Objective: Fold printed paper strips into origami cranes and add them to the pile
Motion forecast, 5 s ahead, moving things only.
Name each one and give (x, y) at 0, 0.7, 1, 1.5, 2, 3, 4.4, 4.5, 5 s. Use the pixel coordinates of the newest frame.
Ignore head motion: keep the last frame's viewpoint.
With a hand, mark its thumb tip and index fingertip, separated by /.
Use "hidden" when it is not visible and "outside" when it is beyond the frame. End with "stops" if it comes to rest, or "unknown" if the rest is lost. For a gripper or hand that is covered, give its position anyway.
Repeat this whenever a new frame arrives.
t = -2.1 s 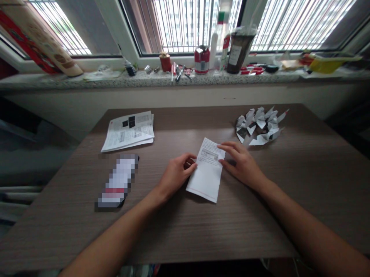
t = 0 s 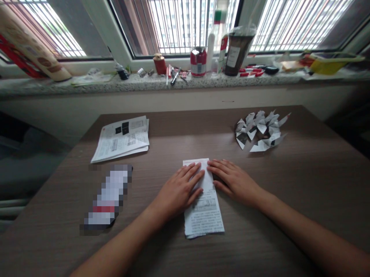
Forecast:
left hand: (202, 190)/(205, 173) (202, 191)/(206, 171) (200, 192)/(206, 170) (203, 191)/(206, 170) (204, 191)/(206, 169) (204, 190)/(206, 169) (204, 190)/(205, 169) (204, 190)/(205, 169) (199, 183)/(201, 167)
right hand: (214, 183)/(205, 169) (213, 185)/(205, 167) (213, 183)/(206, 166) (213, 178)/(206, 167) (211, 161)/(212, 161) (217, 193)/(217, 192) (225, 236)/(211, 213) (225, 235)/(211, 213) (228, 221)/(215, 203)

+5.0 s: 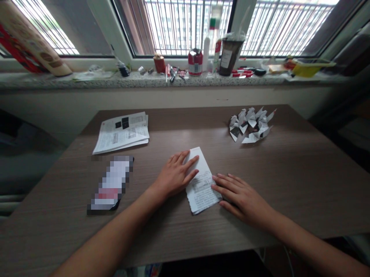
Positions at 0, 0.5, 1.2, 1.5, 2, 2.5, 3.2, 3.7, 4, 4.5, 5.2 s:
folded white printed paper sheet: (199, 179) (206, 169) (199, 158) (199, 158) (199, 158) (199, 158) (197, 163) (198, 165) (200, 165) (200, 166) (202, 163)
left hand: (196, 171)/(198, 157) (199, 178)/(204, 163) (199, 179)/(202, 161) (199, 186)/(203, 167) (199, 182)/(204, 168) (199, 188)/(205, 169) (198, 183)/(206, 170) (196, 179)/(204, 169) (196, 180)/(202, 164) (195, 179)/(202, 165) (189, 162)/(194, 149)
right hand: (222, 202)/(211, 187) (227, 177)/(219, 165) (218, 181)/(209, 168) (218, 180)/(209, 168) (219, 180)/(211, 175) (220, 178)/(213, 177) (218, 181)/(210, 166) (218, 178)/(210, 166) (219, 176)/(211, 162) (219, 170)/(211, 162) (215, 189)/(204, 175)

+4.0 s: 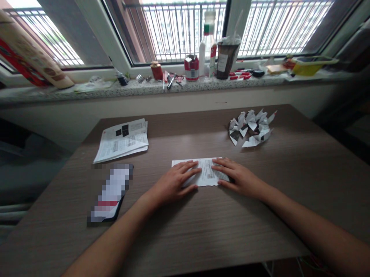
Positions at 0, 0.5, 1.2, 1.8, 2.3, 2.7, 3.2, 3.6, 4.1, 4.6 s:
folded white printed paper sheet: (199, 172) (200, 172) (202, 170) (199, 168) (196, 165) (196, 166) (196, 165) (200, 160) (201, 164) (203, 164)
left hand: (195, 187)/(202, 170) (195, 187)/(202, 171) (189, 169)/(192, 156) (176, 167)/(192, 160) (192, 185)/(203, 175) (196, 191)/(204, 175) (193, 198)/(201, 179) (183, 178)/(191, 176) (183, 171)/(185, 175) (185, 169)/(186, 158)
right hand: (220, 182)/(211, 168) (219, 177)/(211, 169) (215, 197)/(204, 182) (221, 194)/(208, 183) (224, 185)/(215, 174) (225, 195)/(215, 182) (226, 180)/(219, 178) (230, 177)/(223, 169) (227, 166)/(225, 167) (224, 161)/(224, 161)

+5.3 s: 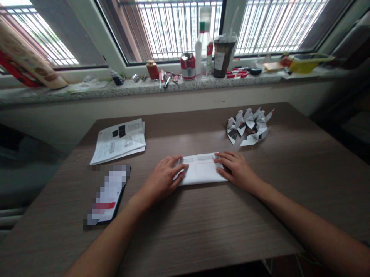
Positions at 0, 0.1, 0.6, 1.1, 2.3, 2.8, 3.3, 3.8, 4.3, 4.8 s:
folded white printed paper sheet: (201, 169) (200, 170) (198, 170) (197, 169) (197, 181) (198, 182) (200, 191) (196, 211) (193, 208) (196, 211)
left hand: (184, 174)/(188, 167) (188, 175)/(188, 168) (191, 177)/(200, 167) (190, 174)/(199, 165) (198, 185)/(199, 172) (199, 186)/(204, 171) (200, 180)/(202, 167) (198, 172)/(195, 176) (193, 166)/(192, 171) (194, 167)/(193, 171)
right hand: (219, 169)/(214, 161) (218, 170)/(213, 163) (218, 164)/(213, 161) (218, 156)/(217, 154) (217, 164)/(214, 158) (215, 161)/(213, 158) (212, 159)/(210, 161) (200, 165)/(202, 169) (200, 167)/(200, 169) (202, 169)/(201, 171)

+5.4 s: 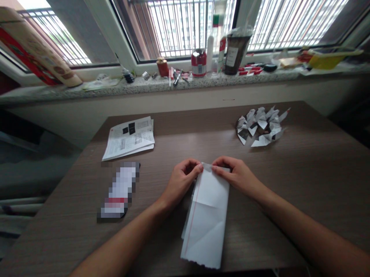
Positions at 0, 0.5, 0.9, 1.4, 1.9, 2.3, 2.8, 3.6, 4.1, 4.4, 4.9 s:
folded white printed paper sheet: (206, 212) (208, 211) (209, 210) (208, 199) (208, 199) (208, 200) (208, 192) (209, 198) stops
left hand: (204, 166)/(202, 170) (203, 166)/(201, 172) (204, 166)/(203, 170) (196, 160)/(194, 165) (195, 161)/(193, 166) (195, 160)/(193, 165) (191, 158)/(189, 163) (194, 161)/(192, 165) stops
right hand: (213, 169)/(213, 171) (212, 169)/(211, 171) (213, 169)/(212, 170) (217, 161)/(215, 164) (217, 161)/(216, 163) (217, 162)/(213, 165) (210, 172)/(206, 167) (220, 157)/(216, 164) (220, 158)/(214, 159) (220, 157)/(217, 163) (218, 159)/(217, 167)

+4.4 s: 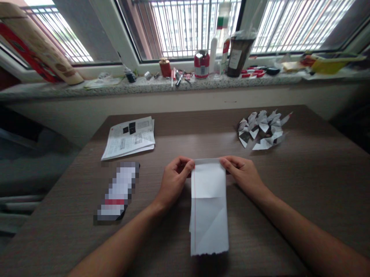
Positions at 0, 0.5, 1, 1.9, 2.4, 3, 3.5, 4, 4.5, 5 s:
folded white printed paper sheet: (209, 202) (208, 202) (207, 204) (206, 192) (205, 191) (204, 191) (201, 191) (200, 192) stops
left hand: (195, 162)/(193, 167) (195, 163)/(193, 166) (195, 162)/(193, 166) (192, 159)/(191, 162) (192, 161)/(191, 164) (190, 161)/(190, 164) (191, 161)/(191, 164) (189, 161)/(189, 160) (194, 175)/(193, 164) (194, 179)/(193, 165)
right hand: (221, 160)/(217, 166) (219, 161)/(218, 169) (220, 161)/(219, 171) (208, 194)/(200, 177) (206, 193)/(198, 178) (206, 192)/(198, 178) (201, 176)/(195, 166) (201, 177)/(194, 168) (200, 176)/(194, 167) (206, 166)/(203, 160)

